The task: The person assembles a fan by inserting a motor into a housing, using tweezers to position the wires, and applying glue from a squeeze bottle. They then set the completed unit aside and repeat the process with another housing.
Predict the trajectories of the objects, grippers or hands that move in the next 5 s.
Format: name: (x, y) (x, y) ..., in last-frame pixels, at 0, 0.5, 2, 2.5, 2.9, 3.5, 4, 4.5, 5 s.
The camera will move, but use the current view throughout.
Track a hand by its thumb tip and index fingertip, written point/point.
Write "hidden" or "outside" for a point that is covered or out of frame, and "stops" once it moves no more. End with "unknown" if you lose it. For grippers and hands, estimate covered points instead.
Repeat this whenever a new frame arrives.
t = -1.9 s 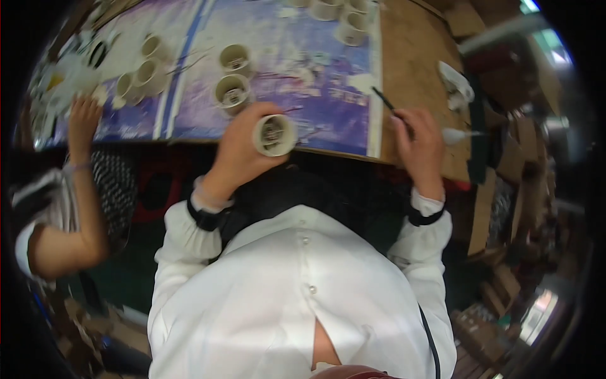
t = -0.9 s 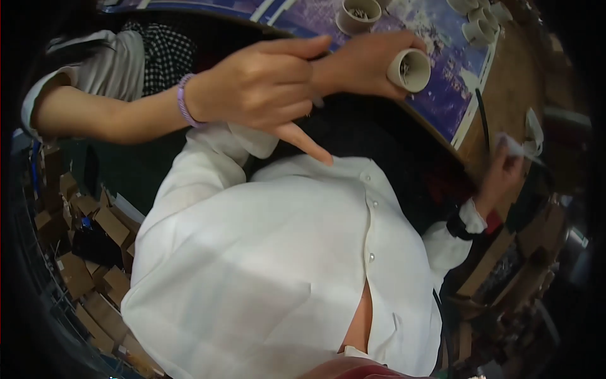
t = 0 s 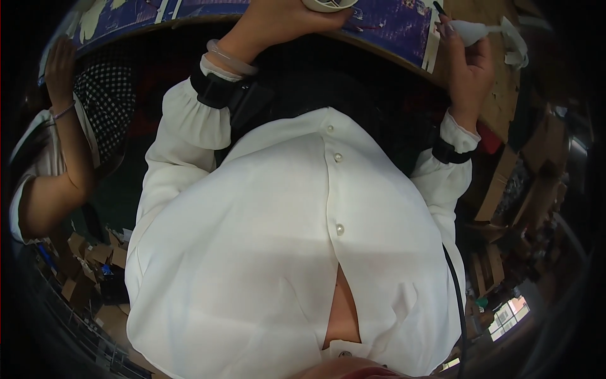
glue squeeze bottle: (466, 31) (457, 18) (476, 34) (475, 35) (475, 35) (472, 43) (472, 45) (475, 56) (479, 55)
cream fan housing: (329, 3) outside outside outside outside outside outside stops
left hand: (346, 15)/outside (364, 12)/outside (360, 0)/outside outside unknown
right hand: (455, 31)/(453, 18) (457, 27)/(448, 13) (485, 44)/(463, 33) (471, 40)/(460, 28) (466, 37)/(458, 27) (462, 47)/(462, 39) (464, 50)/(467, 42) (454, 61)/(470, 54) (454, 63)/(480, 58)

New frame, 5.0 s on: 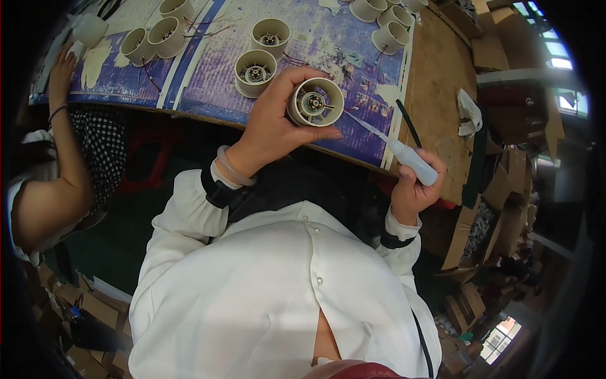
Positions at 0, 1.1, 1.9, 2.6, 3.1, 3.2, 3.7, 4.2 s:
glue squeeze bottle: (413, 162) (411, 169) (406, 178) (444, 142) (438, 138) (437, 138) (406, 112) (411, 114)
cream fan housing: (316, 102) hidden (316, 106) (245, 128) (210, 81) (210, 81) (214, 79) (218, 77)
cream fan housing: (255, 72) (255, 72) (255, 72) (255, 72) (255, 72) (255, 72) (271, 71) (265, 55)
right hand: (395, 167)/(419, 153) (392, 176)/(416, 160) (374, 180)/(412, 169) (457, 149)/(441, 149) (452, 144)/(437, 144) (450, 143)/(434, 143) (420, 112)/(399, 106) (423, 116)/(402, 106)

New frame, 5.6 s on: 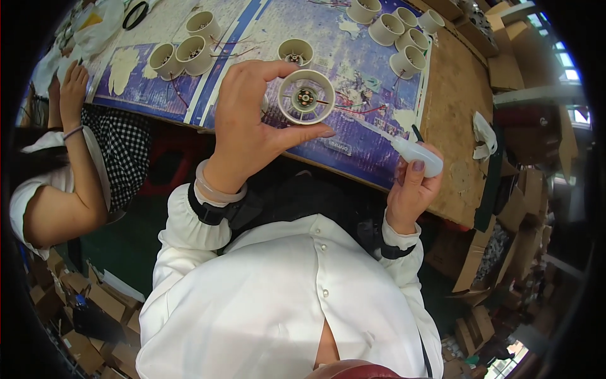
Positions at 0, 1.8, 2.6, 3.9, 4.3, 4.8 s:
glue squeeze bottle: (418, 156) (415, 177) (415, 178) (435, 151) (443, 157) (423, 163)
cream fan housing: (306, 98) hidden (313, 110) (288, 95) stops
cream fan housing: (295, 54) (295, 54) (295, 54) (295, 55) (311, 73) (301, 93)
right hand: (417, 158)/(417, 143) (400, 182)/(421, 168) (401, 186)/(422, 170) (450, 156)/(428, 150) (455, 163)/(434, 151) (424, 166)/(423, 150)

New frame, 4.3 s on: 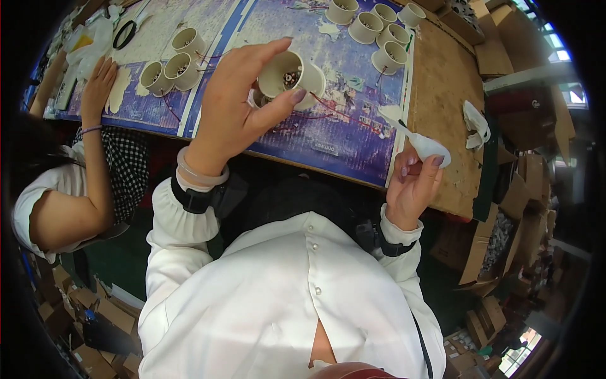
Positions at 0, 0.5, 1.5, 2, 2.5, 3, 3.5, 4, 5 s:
glue squeeze bottle: (429, 149) (406, 158) (401, 159) (395, 160) (392, 164) (394, 167) (437, 160) (462, 157) (473, 149)
cream fan housing: (226, 103) (226, 103) (226, 103) (226, 103) (226, 103) (226, 103) (226, 103) (226, 103) (238, 109)
cream fan housing: (289, 79) (282, 100) (294, 107) (296, 107) (294, 110) (296, 110) (277, 103) (258, 50) (258, 63)
left hand: (298, 95)/(290, 45) (300, 123)/(274, 68) (320, 139)/(284, 80) (322, 138)/(281, 84) (322, 140)/(281, 86) (323, 140)/(284, 86) (306, 122)/(271, 82) (268, 55)/(252, 29) (255, 128)/(226, 78)
right hand: (441, 154)/(420, 144) (408, 160)/(408, 144) (403, 163)/(408, 148) (399, 164)/(408, 149) (390, 171)/(408, 156) (387, 176)/(410, 159) (439, 170)/(437, 154) (456, 161)/(450, 144) (421, 171)/(449, 139)

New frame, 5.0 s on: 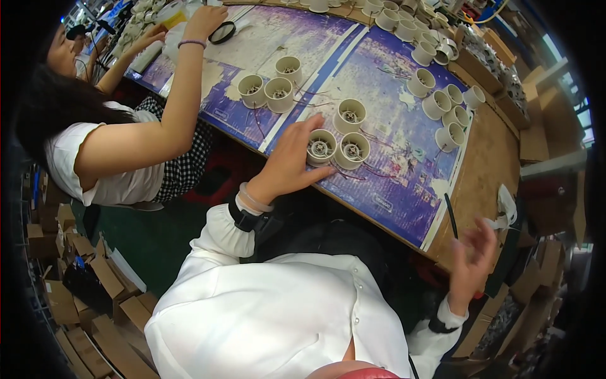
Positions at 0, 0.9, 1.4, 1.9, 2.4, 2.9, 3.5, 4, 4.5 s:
cream fan housing: (320, 148) (312, 129) (305, 116) (305, 114) stops
cream fan housing: (353, 151) (331, 78) (318, 79) stops
cream fan housing: (349, 115) (313, 60) (319, 58) stops
cream fan housing: (450, 137) (450, 137) (450, 137) (450, 137) (450, 137) (448, 150) stops
cream fan housing: (437, 105) (437, 105) (437, 105) (437, 105) (429, 107) (428, 118) (426, 133) stops
cream fan housing: (421, 82) (421, 82) (421, 82) (421, 82) (411, 92) (401, 100) (409, 107) stops
cream fan housing: (453, 95) (453, 95) (453, 95) (453, 95) (450, 95) (444, 124) stops
cream fan housing: (456, 117) (456, 117) (456, 117) (456, 117) (456, 117) (464, 137) stops
cream fan housing: (473, 97) (473, 97) (473, 97) (473, 97) (473, 97) (466, 99) (449, 110) stops
cream fan housing: hidden hidden hidden (453, 56) (453, 56) (453, 56) (446, 57) (450, 92) (450, 92)
left hand: (331, 170)/(320, 118) (319, 149)/(309, 110) (300, 141)/(297, 120) (355, 128)/(353, 100) (453, 103)/(448, 84) (441, 142)/(440, 125) (379, 167)/(391, 128) (353, 178)/(363, 155) (353, 176)/(362, 155)
right hand: (453, 240)/(481, 217) (336, 99)/(325, 51) (350, 77)/(349, 36) (445, 239)/(456, 230) (459, 169)/(464, 149) (460, 98)/(465, 87) (438, 70)/(442, 64) (449, 50)/(449, 48) (451, 50)/(449, 46)

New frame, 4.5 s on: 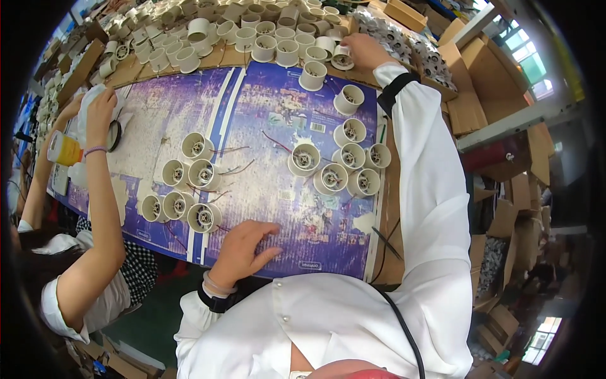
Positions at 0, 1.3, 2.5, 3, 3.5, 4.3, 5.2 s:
cream fan housing: (343, 57) (342, 118) stops
left hand: (276, 250)/(276, 228) (277, 252)/(276, 229) (279, 240)/(278, 220) (280, 241)/(281, 222) (315, 208)/(311, 183) (215, 22)/(202, 9) outside
right hand: (350, 50)/(347, 46) (326, 46)/(324, 39) (334, 91)/(332, 84) (361, 263)/(362, 253) (396, 242)/(392, 230) (389, 264)/(394, 258) (274, 308)/(266, 287)

